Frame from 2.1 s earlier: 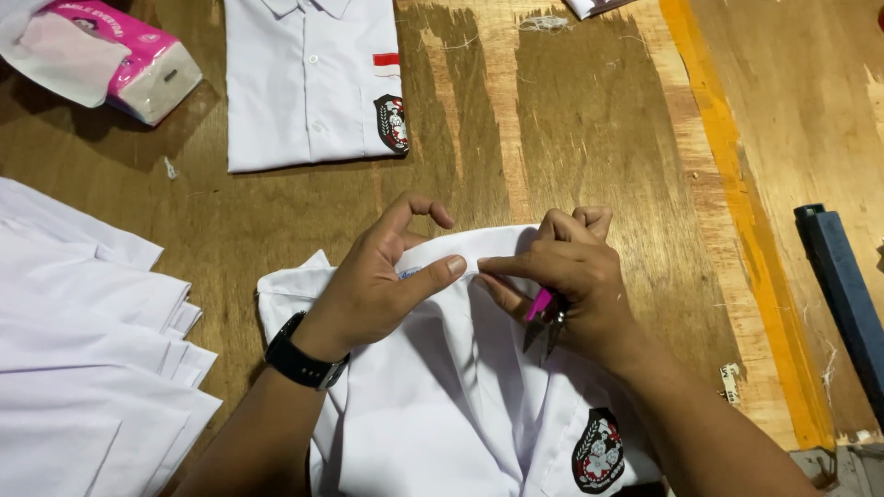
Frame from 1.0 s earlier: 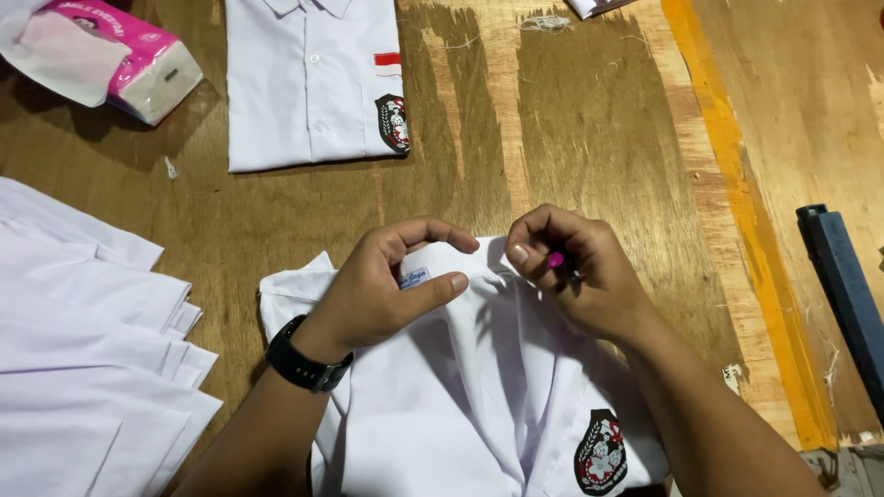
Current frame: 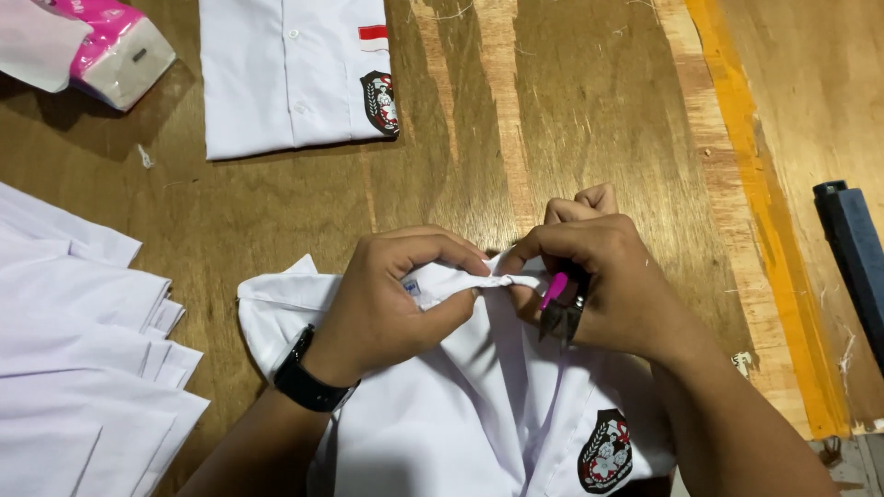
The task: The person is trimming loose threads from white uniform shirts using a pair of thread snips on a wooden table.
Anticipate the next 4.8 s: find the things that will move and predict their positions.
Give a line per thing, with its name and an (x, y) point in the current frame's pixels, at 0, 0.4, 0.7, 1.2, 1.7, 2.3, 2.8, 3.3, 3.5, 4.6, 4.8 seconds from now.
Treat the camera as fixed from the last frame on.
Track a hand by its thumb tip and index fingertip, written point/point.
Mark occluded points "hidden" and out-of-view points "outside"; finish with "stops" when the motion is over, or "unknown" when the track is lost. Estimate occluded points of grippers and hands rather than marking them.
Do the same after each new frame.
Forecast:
pink and black thread snips: (565, 297) (577, 289) (577, 280) (588, 264) (580, 320) (602, 274) (599, 284) (548, 279) (544, 287) stops
left hand: (469, 290)/(486, 279) (499, 300)/(499, 284) (490, 292)/(493, 279) (487, 301)/(486, 275) (483, 309)/(492, 262) (482, 304)/(492, 263) (487, 302)/(487, 265) (482, 315)/(486, 271) (479, 320)/(485, 275) (478, 314)/(487, 268) (477, 314)/(486, 268)
right hand: (507, 291)/(503, 274) (507, 290)/(502, 289) (505, 293)/(506, 285) (523, 267)/(516, 284) (497, 304)/(493, 284) (530, 299)/(514, 271) (512, 277)/(507, 264) (557, 304)/(538, 247) (559, 311)/(538, 255) (545, 306)/(528, 260) (543, 304)/(524, 260)

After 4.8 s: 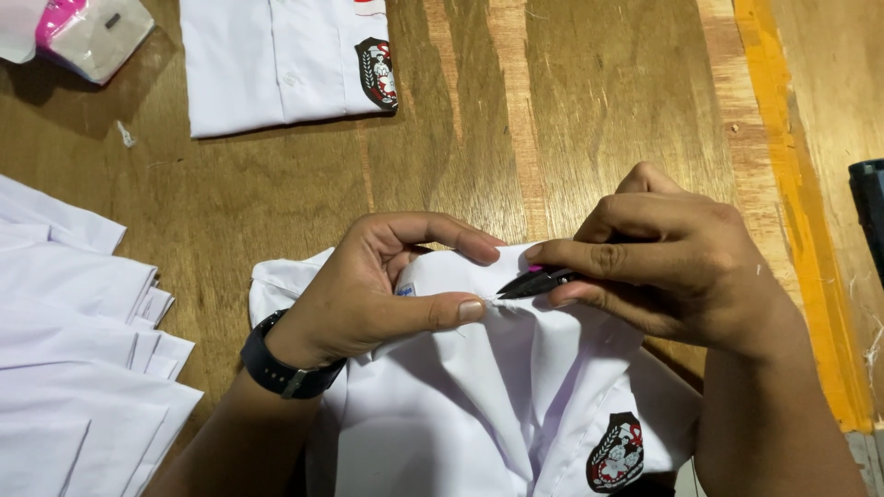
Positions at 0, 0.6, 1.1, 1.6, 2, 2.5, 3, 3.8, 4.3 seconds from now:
white uniform shirt with crest badge: (483, 384) (484, 385) (485, 384) (488, 382) (470, 392) (464, 391) (461, 388) (442, 401) (440, 402)
pink and black thread snips: (550, 277) (546, 277) (561, 255) (640, 205) (566, 237) (591, 200) (628, 209) (591, 326) (534, 286)
left hand: (480, 311)/(491, 260) (480, 310)/(490, 260) (478, 311)/(489, 260) (467, 308)/(469, 264) (534, 311)/(490, 266) (503, 302)/(503, 262) (495, 291)/(492, 253) (475, 253)/(426, 309) (480, 251)/(427, 302)
right hand: (554, 299)/(533, 251) (553, 297)/(533, 249) (572, 276)/(562, 229) (609, 263)/(571, 229) (520, 264)/(558, 297) (537, 277)/(531, 248) (564, 268)/(568, 254) (507, 304)/(503, 269) (524, 282)/(519, 276)

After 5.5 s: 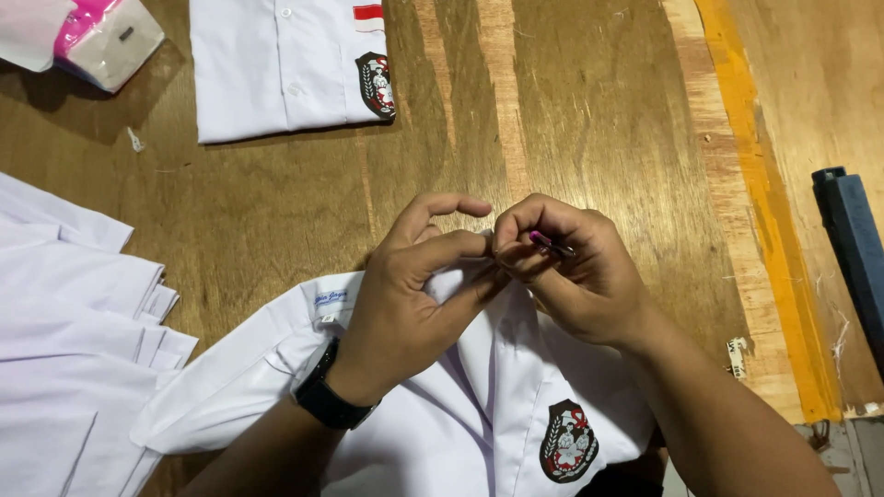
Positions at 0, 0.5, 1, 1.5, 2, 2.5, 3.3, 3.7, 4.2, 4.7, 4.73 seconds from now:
pink and black thread snips: (548, 244) (603, 210) (566, 258) (552, 256) (550, 255) (547, 253) (541, 254) (587, 178) (591, 187) (607, 159) (574, 197)
left hand: (507, 274)/(510, 255) (488, 251)/(494, 247) (493, 255)/(495, 261) (490, 253)/(494, 255) (489, 253)/(493, 259) (492, 251)/(493, 260) (490, 251)/(491, 259) (487, 248)/(491, 251) (485, 251)/(492, 244) (493, 277)/(484, 215) (492, 276)/(483, 211)
right hand: (509, 251)/(501, 253) (605, 226)/(568, 210) (560, 280)/(548, 239) (551, 276)/(532, 237) (545, 275)/(528, 236) (543, 271)/(529, 239) (537, 272)/(529, 241) (534, 236)/(535, 209) (531, 198)/(528, 191) (556, 170)/(553, 174) (534, 203)/(531, 203)

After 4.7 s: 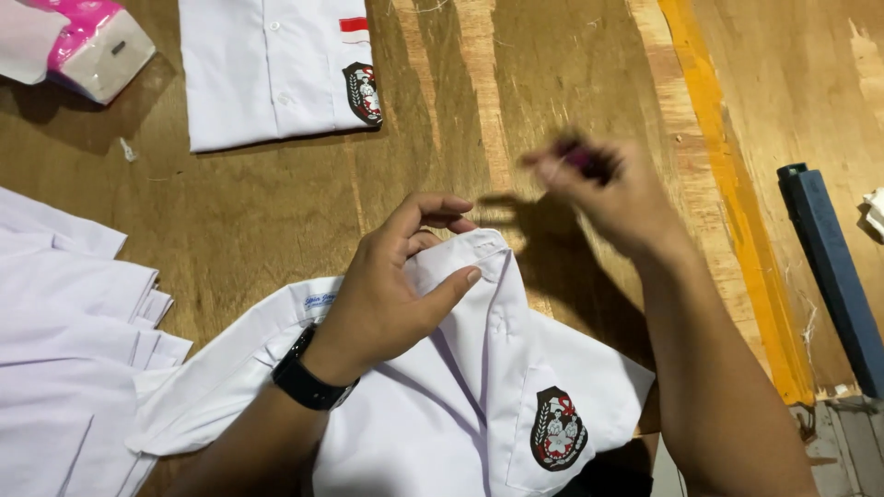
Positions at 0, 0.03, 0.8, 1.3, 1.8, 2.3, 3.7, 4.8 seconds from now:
white uniform shirt with crest badge: (431, 373) (432, 372) (434, 352) stops
pink and black thread snips: (584, 159) (555, 196) (567, 184) (486, 305) (497, 257) (508, 240) (519, 293) (518, 265)
left hand: (479, 271)/(469, 213) (479, 270)/(468, 209) (428, 259)/(424, 255) (427, 245)/(441, 272) (446, 276)/(450, 261) (424, 282)/(388, 286) (444, 277)/(462, 253) (451, 278)/(458, 262)
right hand: (537, 170)/(535, 175) (517, 202)/(514, 202) (526, 207)/(522, 197) (436, 281)/(445, 259) (466, 264)/(458, 261) (489, 250)/(470, 236) (463, 295)/(464, 269) (482, 247)/(481, 257)

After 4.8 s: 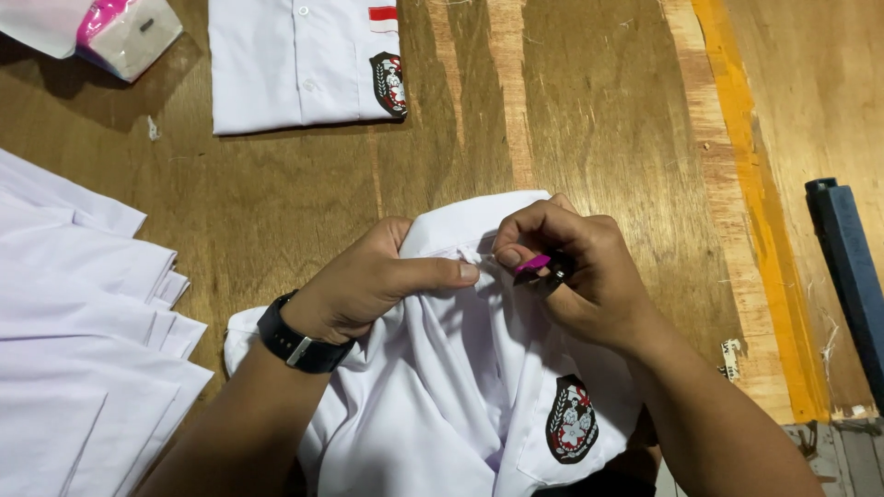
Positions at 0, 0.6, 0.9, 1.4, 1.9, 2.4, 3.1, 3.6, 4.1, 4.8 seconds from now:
pink and black thread snips: (544, 268) (567, 252) (547, 273) (540, 273) (538, 273) (535, 271) (530, 268) (528, 268) (524, 271) (531, 264)
left hand: (474, 277)/(481, 261) (478, 275)/(488, 261) (477, 278)/(484, 269) (477, 282)/(486, 273) (479, 285)/(479, 278) stops
right hand: (508, 247)/(506, 257) (552, 281)/(527, 247) (547, 306)/(536, 261) (538, 301)/(529, 252) (533, 301)/(524, 253) (535, 294)/(526, 248) (530, 292)/(525, 252) (527, 290)/(525, 249) (527, 292)/(527, 253) (536, 280)/(531, 241)

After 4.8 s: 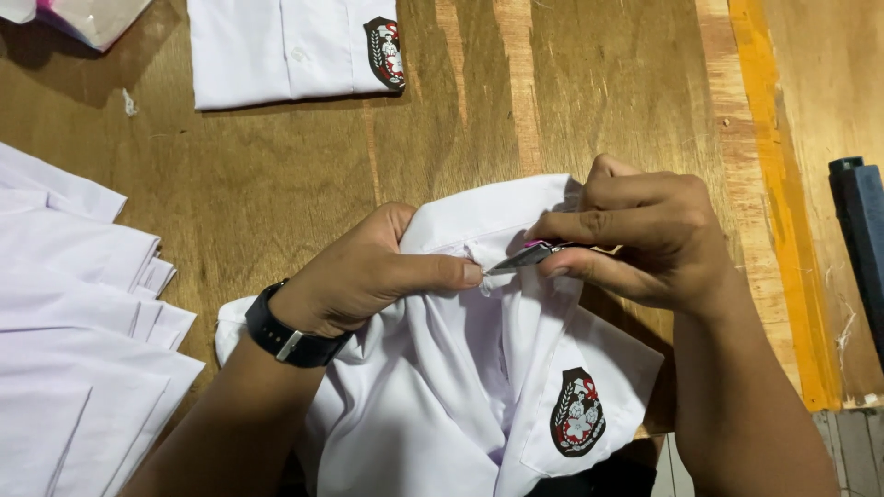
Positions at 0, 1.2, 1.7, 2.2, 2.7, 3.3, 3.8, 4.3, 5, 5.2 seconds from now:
pink and black thread snips: (539, 253) (546, 240) (570, 260) (549, 259) (549, 255) (545, 253) stops
left hand: (479, 280)/(482, 269) (479, 275)/(492, 253) (484, 275)/(494, 262) (481, 274)/(495, 255) (482, 273)/(489, 262) (482, 274)/(489, 261) (482, 276)/(482, 265) (482, 275)/(491, 256) stops
right hand: (544, 270)/(539, 227) (522, 251)/(499, 237) (563, 284)/(547, 243) (545, 285)/(535, 236) (543, 279)/(530, 234) (542, 276)/(528, 232) (540, 278)/(530, 229) (539, 278)/(527, 227) (533, 272)/(526, 229) (532, 270)/(524, 231)

